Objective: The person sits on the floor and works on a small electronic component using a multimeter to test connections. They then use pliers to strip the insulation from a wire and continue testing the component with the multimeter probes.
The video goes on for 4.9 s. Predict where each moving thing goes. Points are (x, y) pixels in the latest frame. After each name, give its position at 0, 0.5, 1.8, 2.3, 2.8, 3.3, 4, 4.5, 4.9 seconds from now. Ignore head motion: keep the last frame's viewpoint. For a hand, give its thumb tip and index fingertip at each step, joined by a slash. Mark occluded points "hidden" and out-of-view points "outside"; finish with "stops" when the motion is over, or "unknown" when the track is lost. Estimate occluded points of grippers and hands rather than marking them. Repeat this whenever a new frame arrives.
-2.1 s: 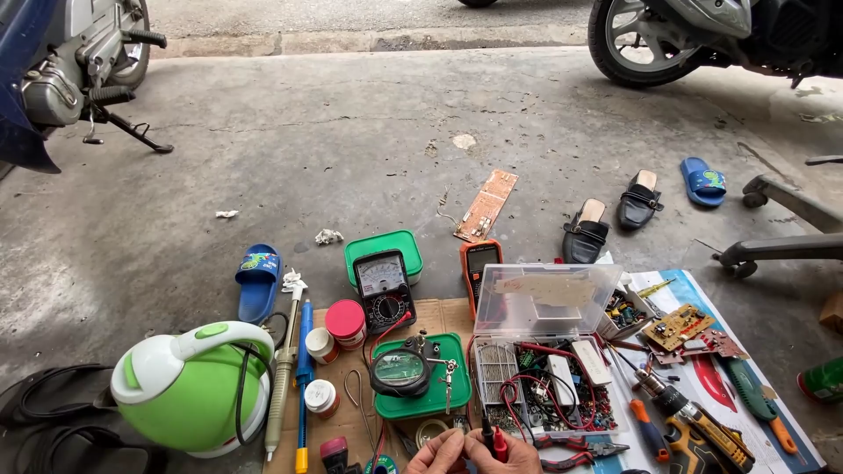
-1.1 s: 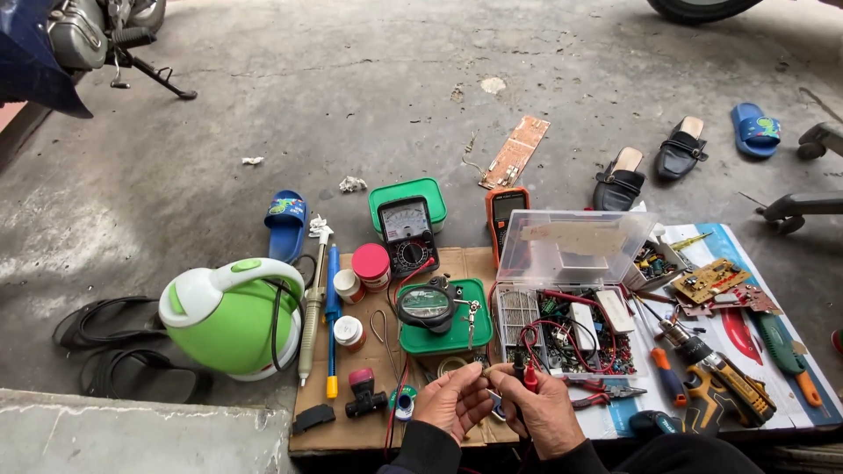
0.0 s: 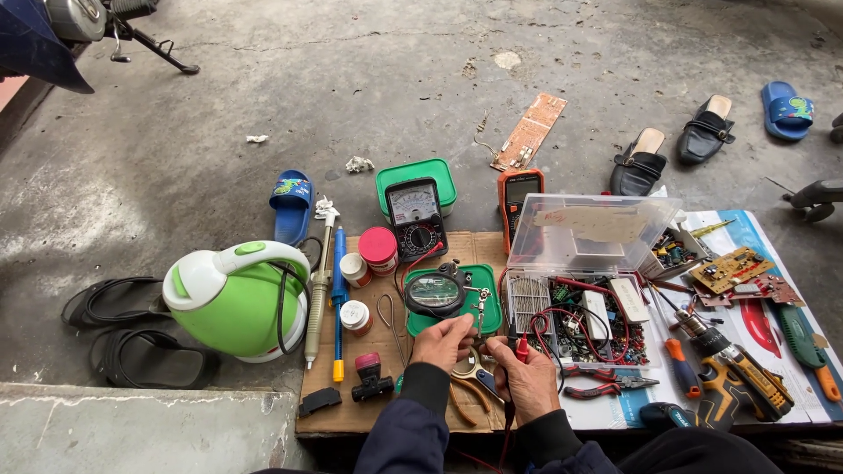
red multimeter probe: (522, 348) (516, 345) (519, 345) (519, 345) (518, 391) (544, 374) (510, 384) stops
black multimeter probe: (510, 355) (504, 345) (508, 342) (508, 341) (504, 386) (481, 402) (480, 381) stops
left hand: (471, 316)/(476, 324) (485, 311)/(479, 321) (487, 310)/(482, 325) (487, 308)/(485, 319) (483, 362)/(490, 374) (476, 364)/(475, 365) (479, 348)/(484, 340) stops
right hand: (490, 341)/(485, 347) (485, 340)/(483, 346) (490, 339)/(489, 347) (492, 337)/(490, 347) (498, 391)/(484, 392) (527, 370)/(515, 361) (500, 354)/(494, 330) (498, 354)/(490, 334) (497, 358)/(489, 336)

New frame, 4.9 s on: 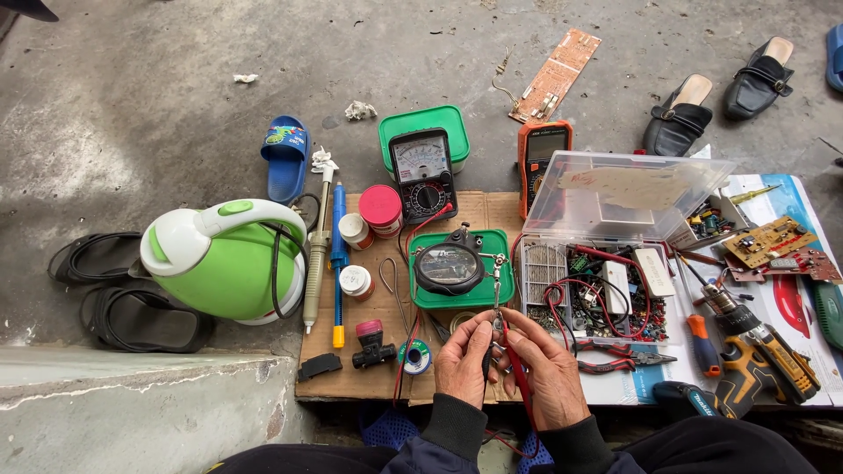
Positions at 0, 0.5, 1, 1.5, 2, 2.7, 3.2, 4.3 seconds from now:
red multimeter probe: (515, 365) (516, 364) (515, 365) (515, 365) (514, 362) (511, 359) (513, 363) (501, 385)
right hand: (509, 336)/(500, 311) (509, 334)/(501, 312) (508, 335)/(500, 312) (508, 336)/(500, 313) (507, 333)/(498, 313) (505, 334)/(497, 310) (507, 335)/(499, 312) (493, 355)/(488, 357)

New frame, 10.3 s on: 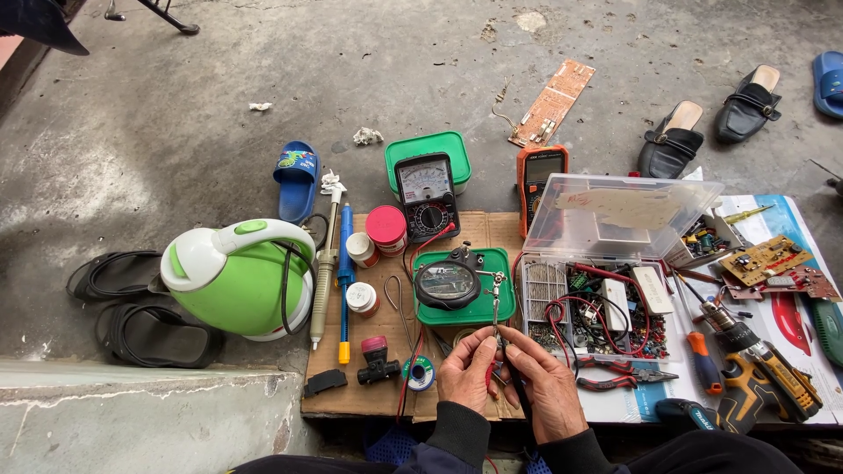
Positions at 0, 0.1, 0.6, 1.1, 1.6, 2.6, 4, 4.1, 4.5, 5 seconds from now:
red multimeter probe: (490, 374) (490, 374) (491, 374) (490, 368) (492, 369) (492, 373) (503, 364) (514, 355) (554, 365) (522, 374)
black multimeter probe: (518, 386) (518, 386) (518, 386) (515, 377) (519, 381) (519, 385) (501, 397) (493, 370) (475, 371) (485, 362)
left hand: (492, 340)/(493, 331) (493, 340)/(494, 331) (492, 341)/(494, 332) (493, 338)/(494, 330) (493, 337)/(496, 328) (491, 338)/(496, 330) (492, 346)/(501, 343) (477, 342)/(508, 337) (468, 335)/(483, 330) (488, 333)/(490, 327)
right hand: (508, 351)/(499, 329) (507, 350)/(499, 329) (508, 351)/(499, 329) (508, 347)/(498, 327) (510, 346)/(501, 326) (509, 349)/(499, 327) (502, 379)/(495, 378) (509, 371)/(502, 368) (555, 339)/(560, 364) (513, 343)/(508, 318)

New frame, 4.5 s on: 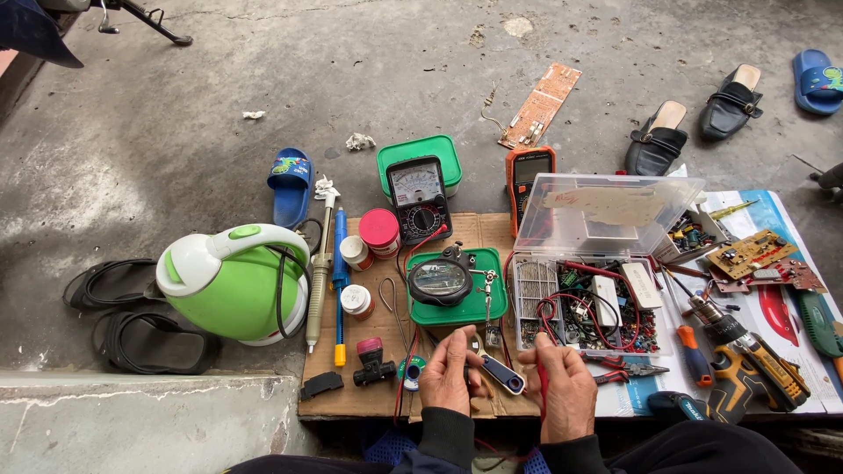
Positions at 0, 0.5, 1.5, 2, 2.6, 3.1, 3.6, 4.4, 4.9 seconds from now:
red multimeter probe: (541, 361) (511, 371) stops
black multimeter probe: (465, 369) (475, 360) stops
left hand: (458, 333)/(473, 328) (478, 332)/(480, 326) stops
right hand: (543, 335)/(547, 360) (502, 340)/(497, 317) (494, 340)/(487, 326) stops

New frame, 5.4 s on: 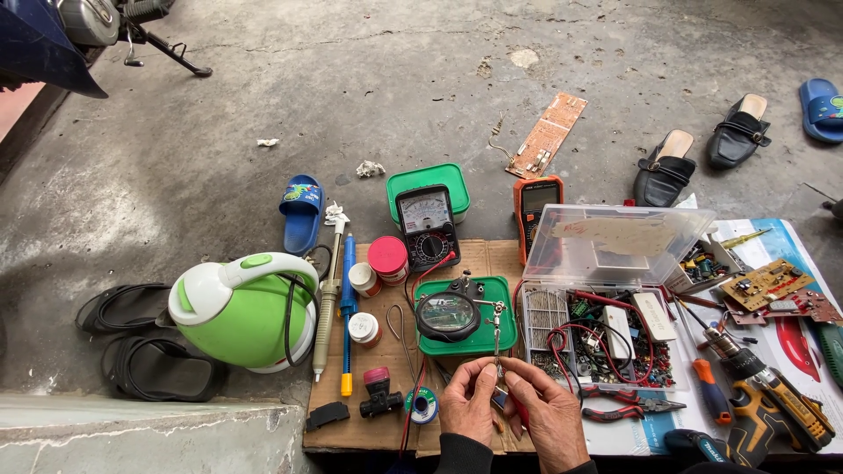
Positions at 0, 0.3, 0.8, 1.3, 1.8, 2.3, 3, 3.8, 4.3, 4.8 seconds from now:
red multimeter probe: (520, 409) (521, 411) (523, 415) (523, 417) (512, 356) (534, 344) outside hidden hidden hidden
black multimeter probe: (490, 394) (491, 395) (491, 397) (491, 399) (492, 390) (491, 415) (632, 372) hidden hidden hidden
helping-hands magnifier stand with clips: (449, 313) (449, 313) (449, 313) (449, 313) (449, 313) (453, 318) (459, 315) (459, 315) (463, 306) (465, 308)
left hand: (491, 368)/(497, 365) (491, 368)/(498, 366) (492, 370)/(497, 367) (492, 371)/(497, 370) (505, 360)/(501, 365) (503, 383)/(497, 393) (652, 374)/(655, 372) (426, 371)/(439, 364) (432, 320)/(428, 309) (469, 329)/(456, 340)
right hand: (510, 377)/(499, 363) (508, 377)/(497, 363) (510, 380)/(499, 365) (510, 382)/(499, 365) (502, 329)/(491, 343) (513, 324)/(512, 326) (652, 467)/(626, 456) unknown

